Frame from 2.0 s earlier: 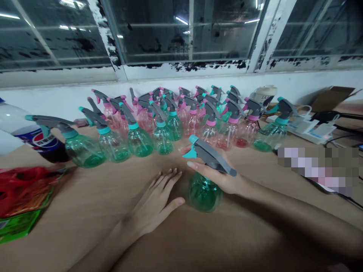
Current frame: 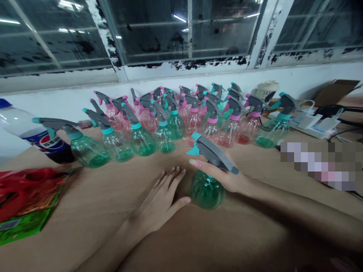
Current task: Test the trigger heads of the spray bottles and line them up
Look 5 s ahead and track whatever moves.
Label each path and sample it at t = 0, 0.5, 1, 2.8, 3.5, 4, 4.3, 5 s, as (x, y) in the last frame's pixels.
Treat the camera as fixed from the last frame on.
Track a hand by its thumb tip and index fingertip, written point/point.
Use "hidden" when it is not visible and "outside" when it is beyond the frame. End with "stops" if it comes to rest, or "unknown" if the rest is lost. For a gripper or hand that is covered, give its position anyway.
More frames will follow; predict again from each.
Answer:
green spray bottle with teal trigger: (208, 181) (210, 182) (208, 180) hidden (186, 132) stops
pink spray bottle with grey head: (211, 129) (211, 129) (211, 129) (211, 129) (211, 129) (210, 133) (210, 159) (197, 208)
left hand: (188, 200)/(184, 173) (188, 200)/(185, 173) (189, 200)/(184, 173) (184, 191)/(177, 170) (183, 190)/(178, 171) (179, 182)/(174, 168) (187, 192)/(181, 170) (201, 221)/(196, 182)
right hand: (192, 164)/(193, 153) (193, 161)/(198, 162) (193, 163)/(190, 152) unknown

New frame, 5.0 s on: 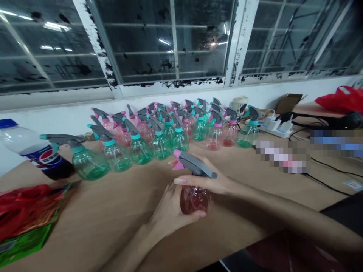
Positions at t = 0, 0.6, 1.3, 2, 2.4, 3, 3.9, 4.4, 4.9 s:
pink spray bottle with grey head: (196, 191) (217, 183) (219, 177) (212, 176) (207, 176) (206, 174) (207, 176) (207, 174) (212, 177)
left hand: (200, 211)/(193, 179) (185, 189)/(184, 173) (180, 184)/(176, 174) (180, 185)/(176, 174) (179, 185)/(176, 176) (181, 186)/(177, 176) (180, 187)/(178, 178) stops
right hand: (178, 184)/(173, 164) (201, 165)/(198, 165) (203, 165)/(202, 162) (199, 165)/(196, 159) (192, 164)/(195, 166) (192, 166)/(192, 162) (194, 163)/(194, 163) (193, 162)/(193, 159) (194, 165)/(198, 166)

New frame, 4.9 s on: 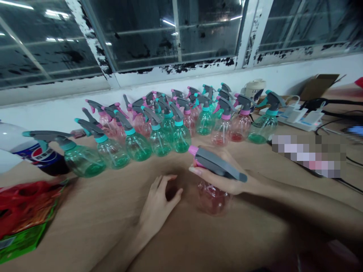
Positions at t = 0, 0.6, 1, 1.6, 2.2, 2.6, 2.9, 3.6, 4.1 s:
pink spray bottle with grey head: (213, 190) (204, 181) (207, 150) (199, 132) stops
pink spray bottle with grey head: (222, 128) (222, 128) (222, 128) (222, 128) (225, 129) (232, 136) (217, 198) (183, 211) (183, 202)
left hand: (178, 189)/(177, 179) (179, 191)/(178, 181) (179, 190)/(178, 181) (179, 191)/(178, 182) (178, 188)/(177, 179) (178, 188)/(177, 179) (196, 213)/(187, 177) (200, 223)/(186, 173) (202, 230)/(188, 176)
right hand: (191, 172)/(197, 172) (193, 183)/(192, 166) (198, 142)/(215, 147) (190, 122)/(205, 123) (224, 121)/(233, 119) (222, 133)/(230, 129) (205, 196)/(211, 171) (167, 194)/(164, 178) (169, 184)/(175, 186)

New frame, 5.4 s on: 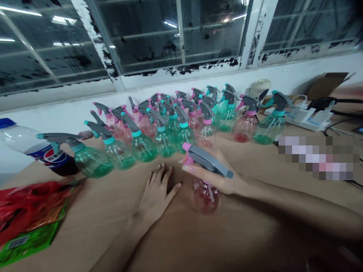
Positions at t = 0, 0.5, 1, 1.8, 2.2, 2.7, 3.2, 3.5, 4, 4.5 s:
pink spray bottle with grey head: (207, 188) (205, 187) (206, 186) (209, 189) (207, 186) (208, 196) (210, 199) (220, 211) (241, 139) (229, 125)
right hand: (185, 170)/(189, 169) (187, 167)/(188, 168) (187, 167)/(187, 165) (187, 171)/(190, 171) (186, 166)/(191, 168) (184, 189)/(186, 166) (196, 204)/(193, 181) (213, 233)/(204, 193) (234, 144)/(242, 128) (221, 128)/(230, 122)

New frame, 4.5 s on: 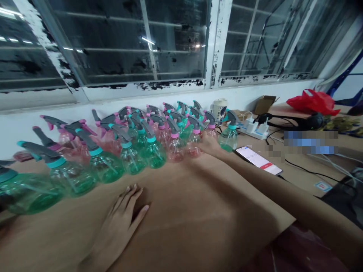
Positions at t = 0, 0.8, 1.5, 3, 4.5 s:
darker pink spray bottle with grey head: (210, 131) (210, 135) (216, 146) (205, 171) (157, 233)
left hand: (144, 207)/(141, 191) (143, 205)/(142, 186) (144, 206)/(142, 188) (157, 210)/(153, 191) (146, 205)/(143, 188)
right hand: (190, 143)/(198, 137) (214, 132)/(217, 127) (213, 142)/(220, 138) (202, 171)/(203, 158) (164, 193)/(161, 188)

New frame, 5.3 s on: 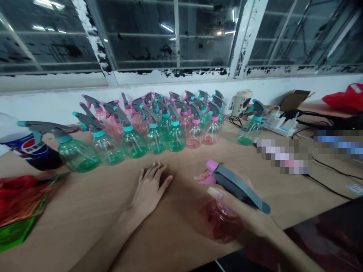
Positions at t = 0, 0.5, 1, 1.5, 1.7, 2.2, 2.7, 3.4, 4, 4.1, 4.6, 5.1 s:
darker pink spray bottle with grey head: (225, 212) (224, 211) (209, 196) (207, 196) (206, 197) (207, 196) (206, 198) (206, 198) (206, 199) (206, 199) (209, 194) (236, 146)
right hand: (207, 192)/(201, 182) (207, 187)/(209, 188) (197, 175)/(196, 172) (196, 171)/(196, 176) (196, 173)/(193, 176) (196, 175)/(193, 173) (195, 176)/(191, 173) (191, 181)/(190, 173) (190, 183)/(188, 171) (189, 191)/(186, 167) (201, 204)/(209, 183) (233, 144)/(240, 141)

